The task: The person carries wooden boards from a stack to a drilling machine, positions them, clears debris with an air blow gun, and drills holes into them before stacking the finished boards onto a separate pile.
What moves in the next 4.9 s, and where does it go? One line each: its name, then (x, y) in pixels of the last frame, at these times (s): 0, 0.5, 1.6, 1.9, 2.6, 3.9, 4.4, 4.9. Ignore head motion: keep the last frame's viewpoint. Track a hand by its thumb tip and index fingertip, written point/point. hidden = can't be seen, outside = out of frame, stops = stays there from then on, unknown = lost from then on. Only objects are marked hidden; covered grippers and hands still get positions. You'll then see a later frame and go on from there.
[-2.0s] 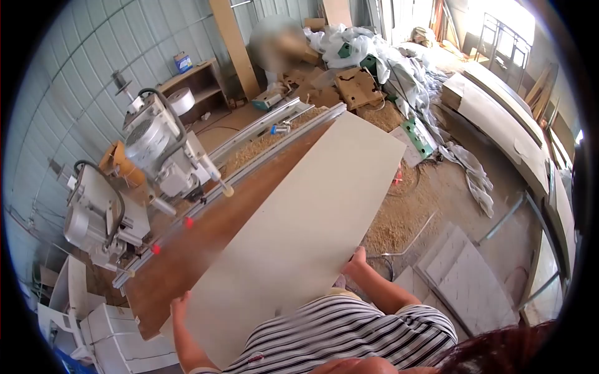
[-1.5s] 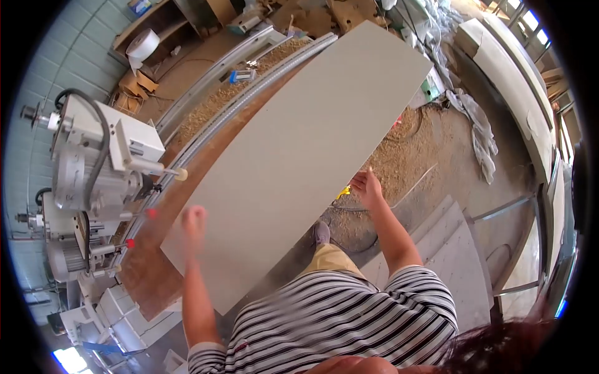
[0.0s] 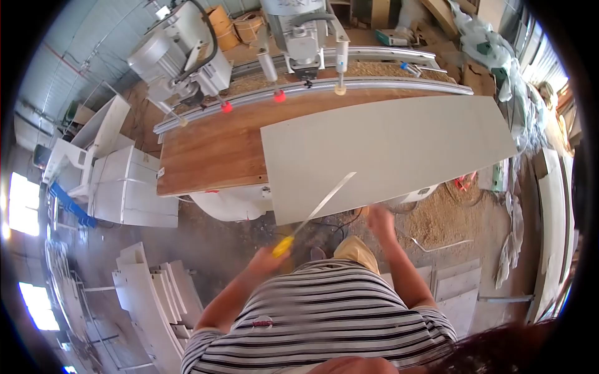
long beige wooden board: (388, 150) (394, 145) (406, 129) (407, 130) (410, 127) (397, 125) (340, 147) (309, 137)
yellow air blow gun: (284, 245) (278, 213) (284, 215) (278, 217) (285, 234) (270, 187) (204, 227) (212, 198)
left hand: (288, 253)/(283, 253) (281, 220)/(274, 216) (293, 219)/(288, 228) (289, 222)/(284, 234) (299, 241)/(294, 247) (279, 185)/(279, 186) (215, 221)/(218, 222) (225, 191)/(226, 192)
right hand: (371, 209)/(368, 216) (409, 182)/(399, 187) (416, 160)/(409, 168) (416, 159)/(409, 169) (416, 160)/(409, 171) (447, 164)/(444, 166) (365, 192)/(364, 189) (318, 179)/(318, 178)

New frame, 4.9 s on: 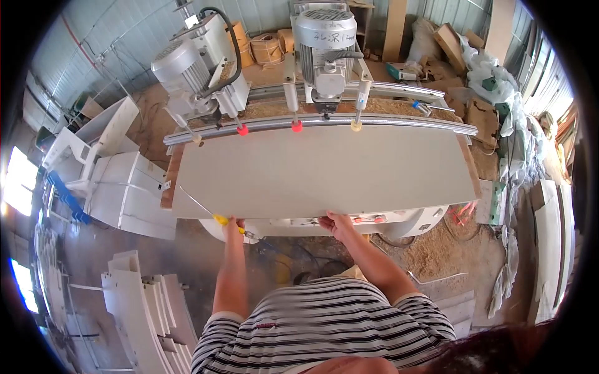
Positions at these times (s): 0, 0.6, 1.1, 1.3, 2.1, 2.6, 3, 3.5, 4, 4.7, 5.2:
long beige wooden board: (323, 170) (322, 168) (332, 169) (333, 170) (339, 171) (332, 173) (301, 168) (237, 173) (229, 174) (234, 175) (227, 177)
yellow air blow gun: (222, 220) (277, 247) (280, 253) (279, 261) (263, 266) (294, 260) (311, 256) (267, 281) (258, 282) (263, 280) (266, 298)
left hand: (233, 214)/(235, 215) (285, 253)/(280, 261) (290, 262)/(283, 266) (289, 267)/(284, 272) (283, 269)/(284, 272) (306, 262)/(308, 269) (322, 261)/(314, 270) (278, 288)/(276, 290) (267, 291)/(265, 293) (271, 291)/(271, 289) (274, 308)/(272, 304)
right hand: (328, 212)/(328, 211) (327, 206)/(327, 208) (329, 207)/(328, 212) (343, 215)/(341, 221) (458, 209)/(467, 183) (458, 205)/(464, 183) (417, 209)/(426, 187) (334, 213)/(345, 190) (327, 214)/(340, 189) (339, 224)/(343, 206) (358, 239)/(359, 228)

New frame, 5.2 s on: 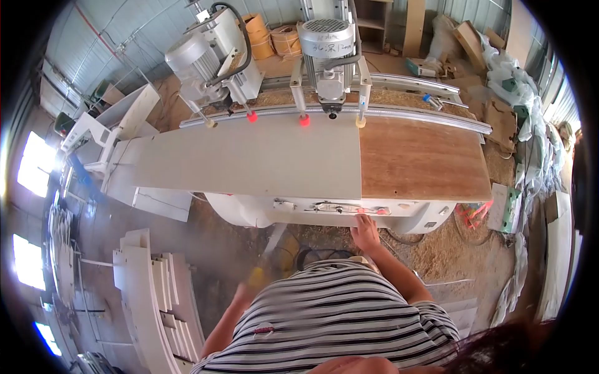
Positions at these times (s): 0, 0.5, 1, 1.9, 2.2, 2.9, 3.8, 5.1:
long beige wooden board: (241, 161) (241, 161) (241, 161) (308, 147) (273, 152) (287, 187) (258, 200) (154, 324)
yellow air blow gun: (256, 276) (249, 254) (366, 245) (421, 235) (422, 232) hidden hidden hidden
left hand: (263, 286)/(261, 282) (254, 259)/(252, 265) (354, 252)/(358, 240) (327, 197)/(329, 205) (316, 190)/(314, 192) (323, 229)/(330, 226) (245, 240)/(252, 238) (176, 353)/(176, 351)
right hand: (355, 228)/(356, 217) (358, 231)/(358, 222) (387, 233)/(376, 239) (432, 230)/(425, 236) (421, 231)/(419, 234) (431, 217)/(427, 219) (356, 147)/(364, 144) (124, 275)/(129, 267)

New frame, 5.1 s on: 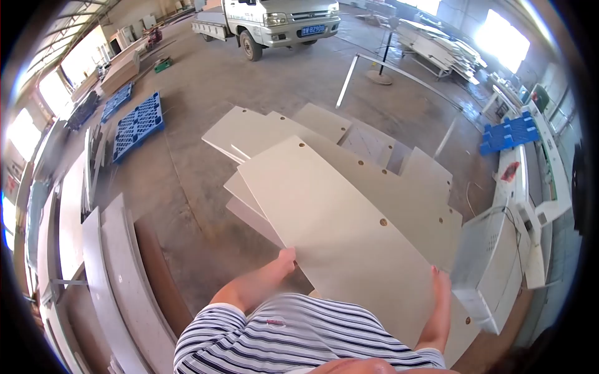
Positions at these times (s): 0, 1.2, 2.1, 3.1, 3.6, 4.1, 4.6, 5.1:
long beige wooden board: (351, 257) (335, 180) (437, 262) stops
long beige board with printed film: (131, 285) (131, 285) (131, 285) (152, 328) (145, 319) (115, 333) (115, 329) (165, 370)
left hand: (294, 247)/(298, 249) (286, 292)/(286, 294) outside outside outside outside outside unknown
right hand: (435, 268)/(436, 277) (385, 251)/(386, 250) (227, 309)/(234, 310) (159, 324)/(164, 324) (146, 317)/(149, 316) (120, 349)/(125, 346) (145, 334)/(151, 329) (160, 345)/(168, 350)

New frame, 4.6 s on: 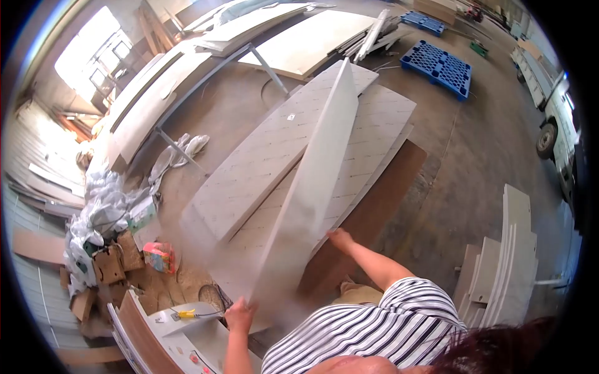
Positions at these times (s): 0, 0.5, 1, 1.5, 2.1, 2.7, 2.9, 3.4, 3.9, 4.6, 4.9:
yellow air blow gun: (186, 314) (186, 314) (186, 314) (186, 314) (186, 314) (186, 314) (186, 314) (186, 314) (186, 314) (170, 357) outside
long beige board with printed film: (309, 192) (296, 290) (238, 339) (103, 355) outside outside outside outside (175, 369) (159, 370) (159, 370)
left hand: (257, 305)/(242, 307) outside outside outside outside outside outside outside outside outside outside
right hand: (326, 232)/(333, 233) (320, 253)/(316, 262) (220, 291)/(216, 296) (114, 355)/(114, 353) outside outside outside (169, 351)/(177, 349) (189, 314)/(187, 308) (167, 353)/(169, 355) (155, 362)/(154, 363)

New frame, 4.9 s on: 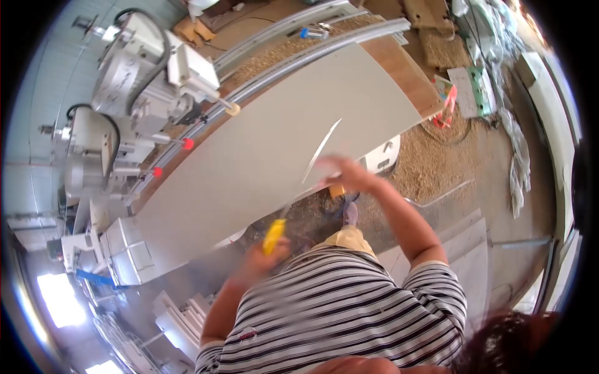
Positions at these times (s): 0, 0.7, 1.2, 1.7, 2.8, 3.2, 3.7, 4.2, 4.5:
yellow air blow gun: (274, 235) (168, 337) (159, 341) (197, 300) (225, 290) (210, 290) (208, 290) (219, 294) (204, 294)
long beige board with printed film: (262, 150) (224, 186) (209, 187) (191, 195) (162, 218) stops
left hand: (281, 250)/(283, 245) (169, 335)/(164, 332) (164, 346)/(158, 343) (190, 309)/(187, 302) (226, 300)/(222, 295) (214, 299)/(215, 297) (211, 296)/(212, 297) (219, 301)/(221, 302) (210, 299)/(215, 305)
right hand: (324, 181)/(320, 162) (382, 156)/(379, 116) (337, 169)/(337, 132) (300, 185)/(302, 150) (240, 217)/(238, 191) (240, 217)/(238, 190) (241, 215)/(239, 189) (243, 214)/(239, 189) (248, 211)/(242, 187)

